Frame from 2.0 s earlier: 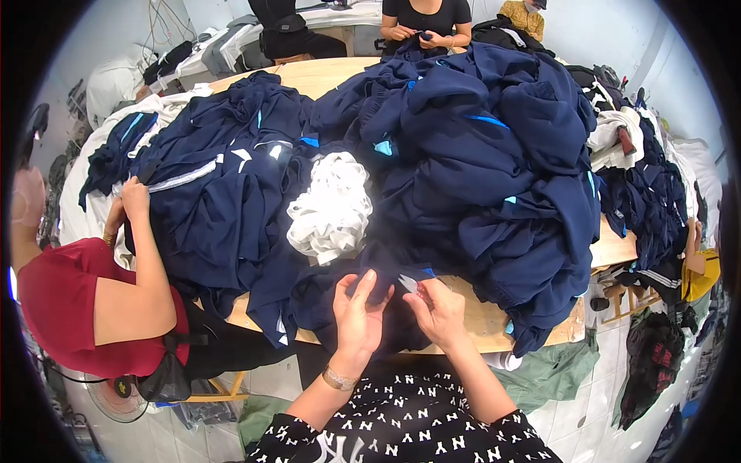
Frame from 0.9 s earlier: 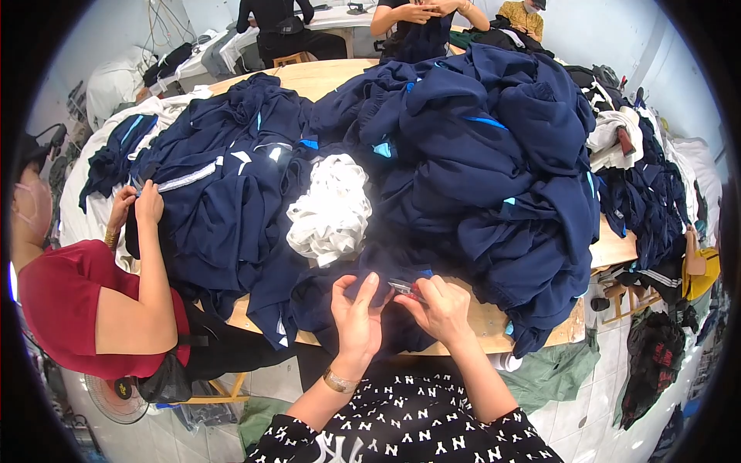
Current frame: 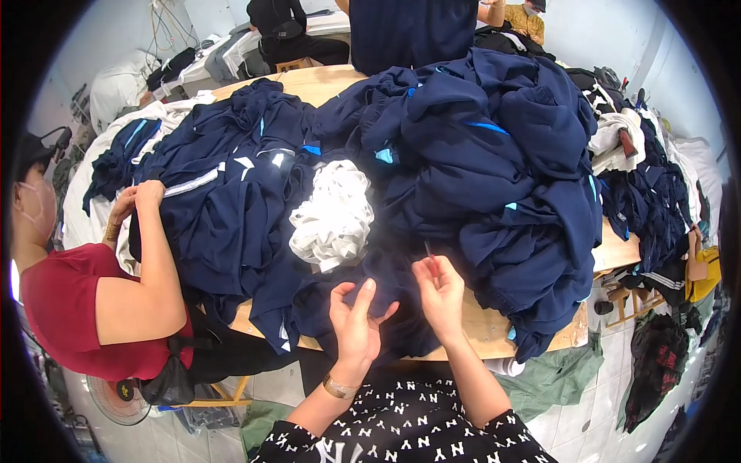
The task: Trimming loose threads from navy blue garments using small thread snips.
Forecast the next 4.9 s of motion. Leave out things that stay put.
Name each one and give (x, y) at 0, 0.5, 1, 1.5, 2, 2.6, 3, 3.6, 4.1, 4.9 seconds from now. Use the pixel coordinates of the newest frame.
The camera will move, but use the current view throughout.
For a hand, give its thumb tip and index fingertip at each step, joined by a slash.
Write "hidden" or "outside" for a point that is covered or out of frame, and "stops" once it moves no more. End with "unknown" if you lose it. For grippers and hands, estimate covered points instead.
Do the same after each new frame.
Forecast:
red-handled thread snips: (432, 262) (398, 293) (398, 289) (414, 289) (405, 298) (411, 294) (432, 274) (416, 288) (421, 284) (425, 278)
left hand: (368, 285)/(354, 283) (370, 288)/(346, 288) (385, 295)/(358, 285) (366, 282)/(355, 278) (365, 283)/(353, 278) (358, 279)/(360, 270) (364, 284)/(362, 267) (390, 299)/(360, 263) stops
right hand: (413, 267)/(415, 272) (396, 296)/(397, 287) (394, 294)/(399, 284) (403, 296)/(409, 292) (392, 303)/(412, 298) (398, 300)/(417, 295) (418, 284)/(428, 287) (399, 292)/(412, 283) (399, 293)/(414, 283) (400, 289)/(419, 280)

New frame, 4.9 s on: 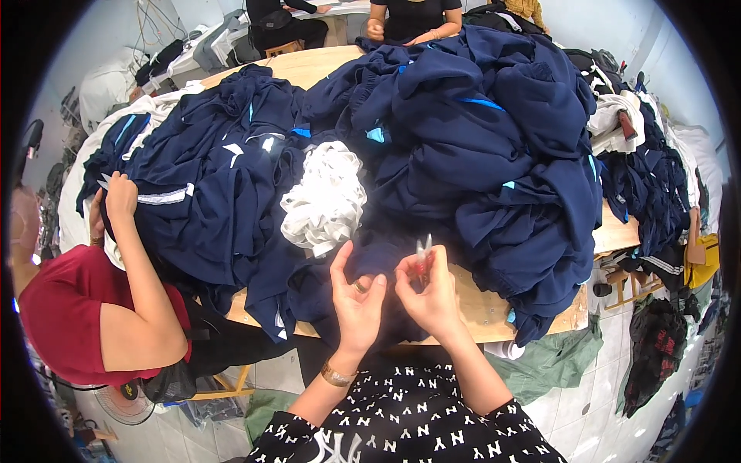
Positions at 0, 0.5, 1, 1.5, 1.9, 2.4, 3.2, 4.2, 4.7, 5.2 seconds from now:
red-handled thread snips: (423, 260) (430, 265) (401, 283) (404, 279) (405, 277) (402, 278) (418, 271) (427, 268) (403, 282) (416, 249)
left hand: (383, 281)/(352, 247) (370, 272)/(368, 247) (378, 277)/(367, 247) (380, 279)/(366, 247) (379, 280)/(368, 248) (379, 281)/(365, 248) (382, 280)/(371, 256) (387, 286)/(378, 269) (370, 283)/(371, 268) (376, 289)/(371, 277)
right hand: (397, 273)/(416, 262) (415, 278)/(426, 278) (392, 291)/(409, 287) (395, 287)/(414, 284) (395, 285)/(414, 282) (394, 287)/(413, 284) (397, 282)/(414, 264) (401, 278)/(415, 268) (382, 285)/(403, 270) (390, 263)/(407, 256)

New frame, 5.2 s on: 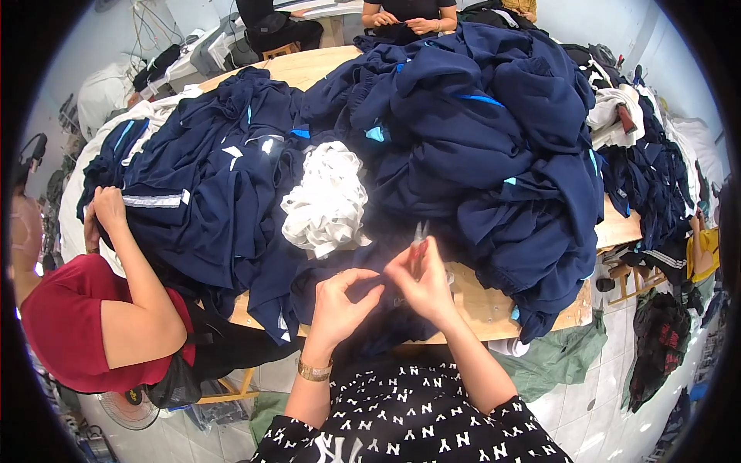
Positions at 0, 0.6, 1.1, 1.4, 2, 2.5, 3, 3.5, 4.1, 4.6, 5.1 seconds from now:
red-handled thread snips: (418, 248) (450, 235) (410, 257) (420, 253) (423, 244) (421, 283) (401, 293) (415, 257) (423, 239) (426, 245) (429, 246)
navy blue garment: (375, 299) (376, 299) (365, 301) (367, 300) (373, 302) (375, 302) (377, 302) (379, 306) (395, 284) (372, 291) (373, 293)
left hand: (379, 289)/(373, 277) (377, 287)/(373, 274) (381, 288)/(378, 274) (383, 290)/(382, 276) (376, 290)/(375, 271) (365, 286)/(365, 279) (367, 288)/(367, 281) (380, 281)/(384, 274) (392, 264)/(407, 270) (340, 255)/(361, 250) (353, 265)/(368, 259)
right hand: (392, 263)/(409, 255) (418, 247)/(432, 241) (394, 272)/(409, 264) (398, 268)/(413, 261) (396, 260)/(414, 257) (404, 295)/(425, 285) (394, 303)/(416, 293) (409, 253)/(401, 247) (396, 245)/(405, 227) (396, 264)/(414, 257) (405, 257)/(420, 257)

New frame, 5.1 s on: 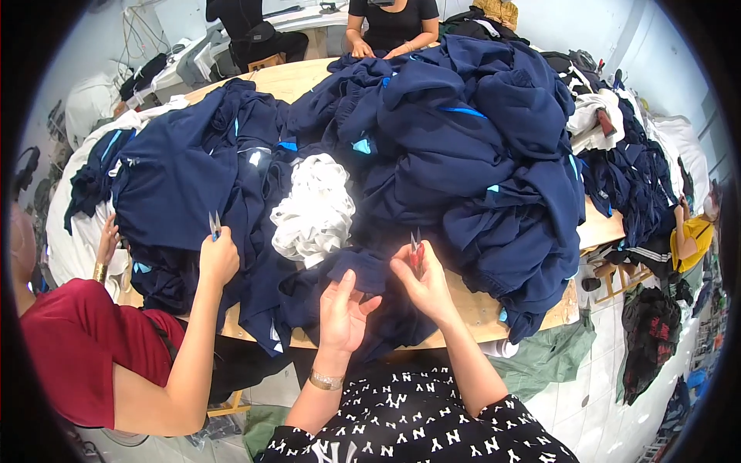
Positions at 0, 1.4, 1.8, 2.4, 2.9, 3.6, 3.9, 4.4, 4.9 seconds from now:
red-handled thread snips: (417, 253) (397, 274) (421, 278) (437, 247) (372, 274) (391, 248) (405, 252) (384, 272) (403, 256)
left hand: (344, 274)/(358, 268) (349, 275)/(376, 270) (362, 291)/(355, 277) (298, 271)/(318, 274) (316, 261)/(335, 264) (368, 293)/(363, 269) (374, 294)/(366, 285) (382, 303)/(363, 289) (381, 296)/(366, 286)
right hand: (393, 265)/(408, 264) (379, 287)/(400, 275) (397, 292)/(416, 284) (426, 259)/(442, 256) (350, 310)/(366, 266) (384, 269)/(394, 262) (383, 275)/(397, 262) (376, 284)/(387, 270) (382, 272)/(393, 266)

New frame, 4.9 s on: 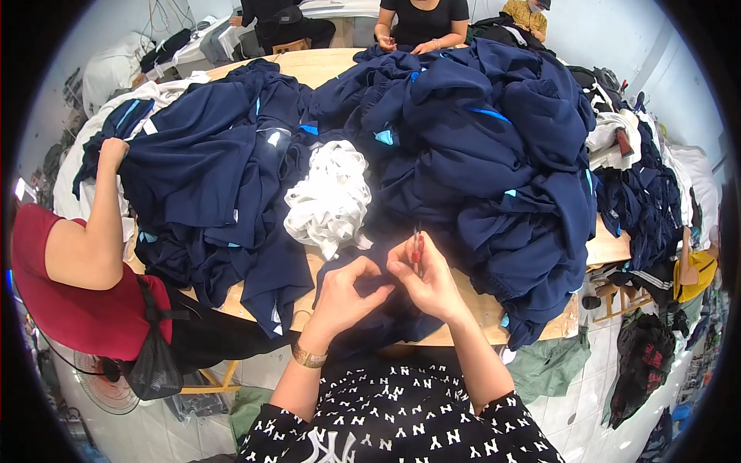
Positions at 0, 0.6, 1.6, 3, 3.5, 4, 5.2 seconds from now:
red-handled thread snips: (417, 249) (425, 239) (403, 274) (449, 237) (418, 257) (419, 249) (397, 275)
left hand: (390, 287)/(376, 275) (372, 272)/(370, 274) (363, 268)/(364, 262) (387, 294)/(367, 280) (381, 285)/(367, 277) stops
right hand: (394, 263)/(406, 258) (400, 263)/(415, 259) (395, 288)/(417, 274) (414, 247)/(425, 246) (393, 271)/(402, 260) (404, 263)/(419, 261) (393, 287)/(412, 277)

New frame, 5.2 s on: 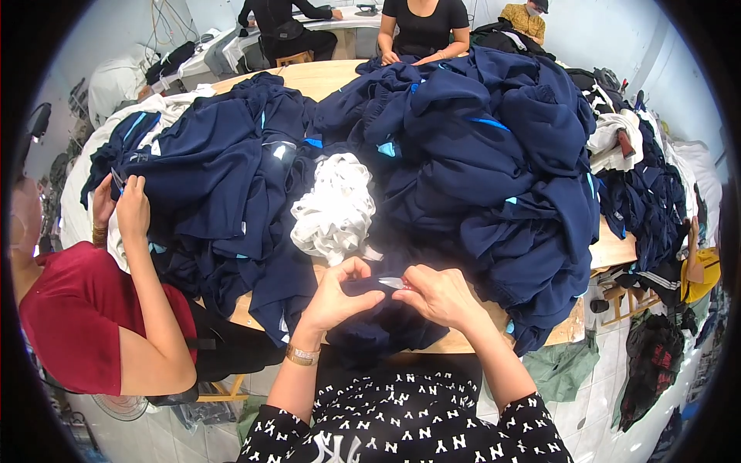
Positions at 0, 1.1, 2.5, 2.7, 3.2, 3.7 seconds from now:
red-handled thread snips: (401, 285) (434, 247) (416, 258) (489, 237) (413, 243) (414, 245)
navy blue garment: (384, 310) (393, 302) (375, 294) (382, 295) (372, 304) (369, 310)
left hand: (381, 297)/(368, 283) (381, 285)/(355, 271) (345, 274)/(356, 255) (345, 274)/(356, 259) (346, 276)/(349, 255) (365, 288)/(362, 277)
right hand: (397, 296)/(416, 286) (409, 264)/(423, 250) (389, 262)/(405, 261) (453, 235)/(466, 243) (379, 262)/(398, 259) (382, 265)/(401, 263)

